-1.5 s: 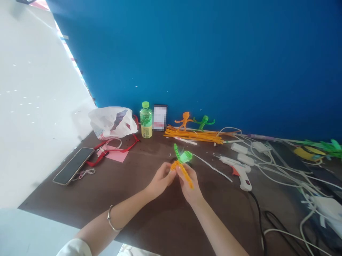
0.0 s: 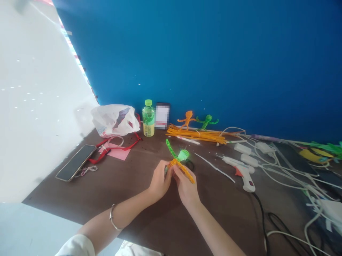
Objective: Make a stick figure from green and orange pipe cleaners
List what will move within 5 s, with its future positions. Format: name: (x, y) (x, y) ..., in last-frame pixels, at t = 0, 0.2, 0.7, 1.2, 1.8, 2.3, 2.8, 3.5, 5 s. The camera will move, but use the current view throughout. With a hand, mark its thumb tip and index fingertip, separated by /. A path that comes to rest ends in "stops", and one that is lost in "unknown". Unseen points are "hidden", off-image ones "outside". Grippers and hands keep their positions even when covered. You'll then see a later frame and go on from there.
left hand: (171, 167)/(172, 167) (173, 168)/(172, 167) (172, 163)/(174, 165) (173, 166)/(174, 166) (172, 166)/(171, 164) (173, 168)/(172, 166) (170, 163)/(172, 162) (166, 159)/(170, 160) (173, 169)/(176, 164)

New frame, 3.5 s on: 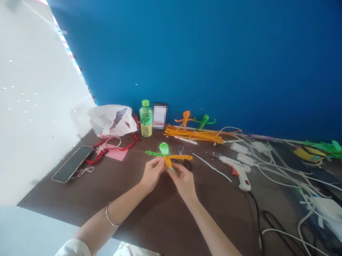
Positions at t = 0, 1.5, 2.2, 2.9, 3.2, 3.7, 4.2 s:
green and orange pipe cleaner figure: (168, 162) (168, 158) (165, 159) (163, 157) (164, 158) (167, 167) (163, 156)
left hand: (163, 159)/(167, 160) (171, 169)/(173, 164) (170, 166)/(169, 167) (166, 161)/(168, 164) (168, 164)/(170, 167) (170, 173)/(170, 170) (167, 165)/(167, 164)
right hand: (168, 169)/(169, 162) (172, 167)/(172, 168) (177, 170)/(173, 169) (176, 174)/(169, 169) (176, 173)/(171, 168) (172, 170)/(174, 178) (176, 171)/(172, 166)

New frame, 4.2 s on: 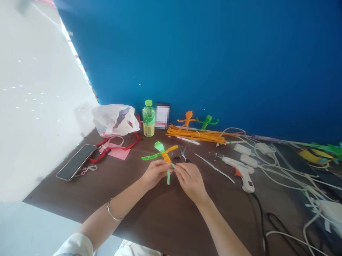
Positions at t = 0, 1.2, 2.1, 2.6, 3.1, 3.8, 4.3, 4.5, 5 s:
green and orange pipe cleaner figure: (166, 156) (168, 159) (171, 164) (165, 155) (164, 154) (163, 154) (163, 154) (168, 160) (161, 153)
left hand: (170, 165)/(170, 164) (172, 167)/(172, 167) (172, 167)/(172, 168) (170, 162)/(169, 165) (167, 161)/(169, 164) (167, 160)/(167, 164) (167, 161)/(167, 164) (170, 164)/(171, 167) (166, 159)/(167, 163)
right hand: (178, 172)/(174, 167) (177, 168)/(175, 177) (179, 165)/(178, 166) (177, 167)/(174, 170) (177, 172)/(173, 168) (175, 168)/(175, 167) (177, 167)/(174, 170) (173, 168)/(172, 172) (177, 171)/(173, 165)

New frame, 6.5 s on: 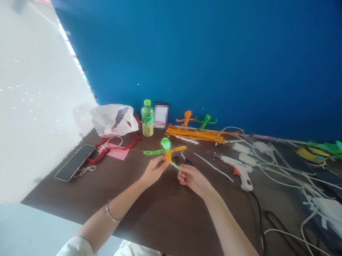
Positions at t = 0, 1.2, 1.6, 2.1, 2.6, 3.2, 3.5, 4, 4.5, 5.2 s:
green and orange pipe cleaner figure: (168, 156) (169, 165) (169, 165) (165, 172) (164, 171) (165, 174) (164, 174) (164, 175) (163, 173) (163, 172)
left hand: (169, 162)/(170, 164) (162, 158)/(172, 161) (170, 166)/(173, 166) (172, 168)/(173, 168) (171, 163)/(171, 167) (175, 172)/(174, 172) (172, 168)/(172, 169) (172, 170)/(172, 172) (171, 167)/(171, 169) (170, 165)/(170, 168)
right hand: (180, 165)/(184, 172) (180, 164)/(179, 163) (183, 161)/(186, 157) (176, 165)/(177, 164) (177, 169)/(173, 167) (177, 166)/(179, 165) (177, 170)/(173, 167) (176, 170)/(176, 181) (177, 167)/(176, 173) (180, 168)/(176, 167)

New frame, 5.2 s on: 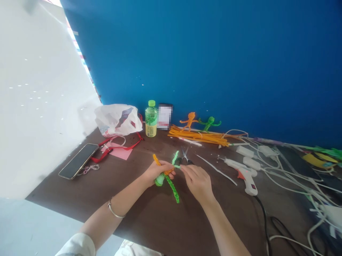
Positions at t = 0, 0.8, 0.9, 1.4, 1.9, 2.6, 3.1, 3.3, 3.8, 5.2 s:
green and orange pipe cleaner figure: (166, 173) (167, 174) (166, 174) (164, 173) (162, 163) (158, 160) (160, 164) (161, 164) (162, 167) (164, 175)
single orange pipe cleaner: hidden hidden hidden hidden hidden hidden (199, 160) (200, 174) (201, 175) (199, 165)
left hand: (174, 166)/(174, 169) (174, 167)/(173, 171) (174, 168)/(173, 171) (175, 171)/(173, 172) (165, 158)/(166, 157) (161, 154)/(162, 154) (164, 158)/(166, 158) (165, 158)/(167, 159) (167, 159)/(168, 162) (172, 166)/(171, 170)
right hand: (184, 170)/(179, 168) (186, 173)/(180, 169) (185, 171)/(181, 171) (182, 168)/(186, 178) (187, 144)/(184, 147) (187, 132)/(183, 129) (181, 155)/(179, 150) (175, 165)/(174, 163) (175, 168)/(172, 164) (180, 163)/(181, 167)

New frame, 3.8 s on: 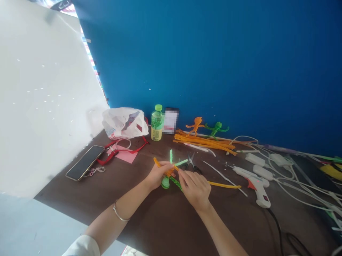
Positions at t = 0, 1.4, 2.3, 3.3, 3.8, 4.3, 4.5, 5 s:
green and orange pipe cleaner figure: (169, 174) (171, 181) (170, 174) (170, 176) (173, 185) (171, 180) (171, 177) (174, 188)
single orange pipe cleaner: (210, 183) (207, 173) (208, 178) (212, 182) (217, 181) (211, 176) (214, 183) (198, 172)
left hand: (174, 165)/(175, 168) (179, 173)/(177, 177) (172, 163)/(174, 169) (175, 164)/(174, 171) (180, 176)/(180, 180) (180, 170)/(178, 174) (176, 167)/(176, 171) (184, 179)/(180, 182)
right hand: (182, 175)/(178, 171) (187, 170)/(188, 174) (180, 174)/(176, 175) (184, 177)/(179, 177) (189, 176)/(183, 178) (185, 175)/(184, 178) (186, 181)/(182, 182) (190, 173)/(190, 177)

